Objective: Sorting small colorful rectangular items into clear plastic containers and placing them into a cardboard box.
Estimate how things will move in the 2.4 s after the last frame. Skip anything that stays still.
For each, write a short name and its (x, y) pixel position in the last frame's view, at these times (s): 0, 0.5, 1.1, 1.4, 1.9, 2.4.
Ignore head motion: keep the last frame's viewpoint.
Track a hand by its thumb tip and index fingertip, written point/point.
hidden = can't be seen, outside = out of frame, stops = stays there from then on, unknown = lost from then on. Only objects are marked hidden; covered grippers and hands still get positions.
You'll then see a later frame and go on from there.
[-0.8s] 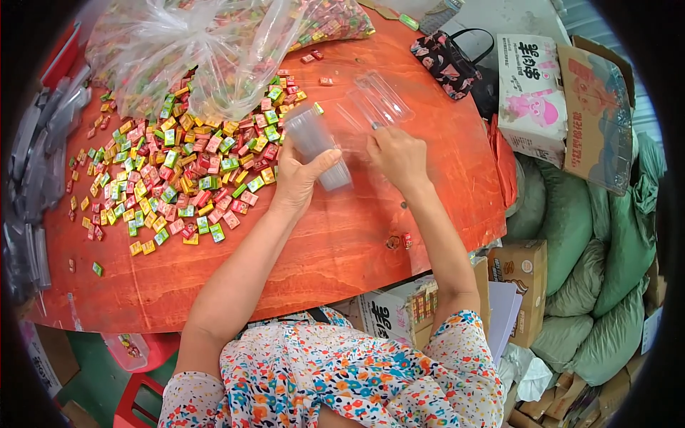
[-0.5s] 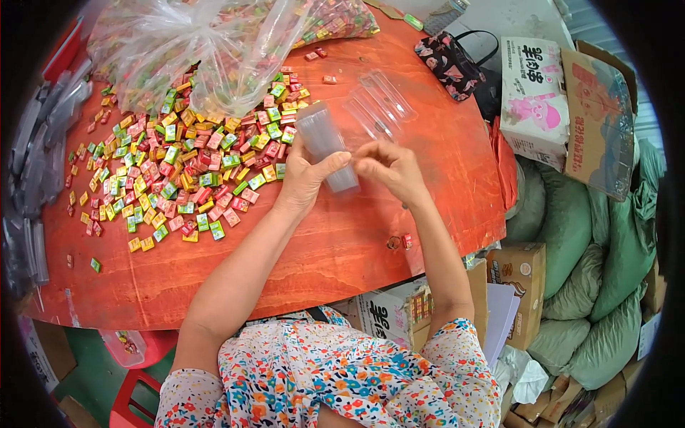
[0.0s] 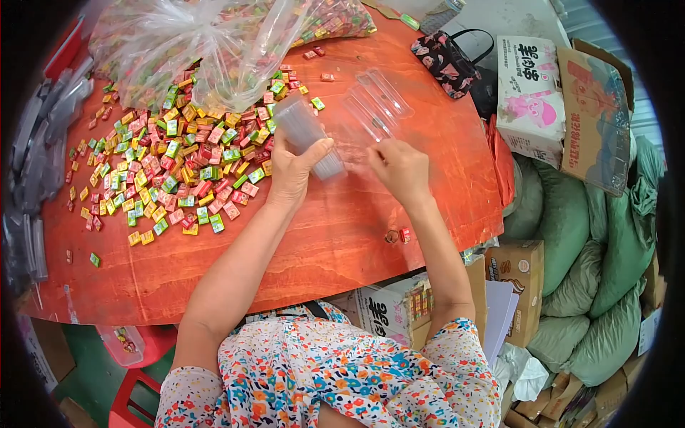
stack of clear plastic trays: (308, 137) (331, 148) (310, 140) (316, 139) (292, 142) (301, 216)
left hand: (333, 143)/(310, 117) (349, 157)/(332, 126) (330, 144)/(308, 117) (339, 146)/(322, 118) (323, 169)/(297, 112) (321, 239)/(297, 178)
right hand: (368, 149)/(373, 148) (353, 168)/(350, 170) (366, 175)/(374, 169) (396, 213)/(403, 206) (368, 204)/(365, 187) (324, 230)/(328, 234)

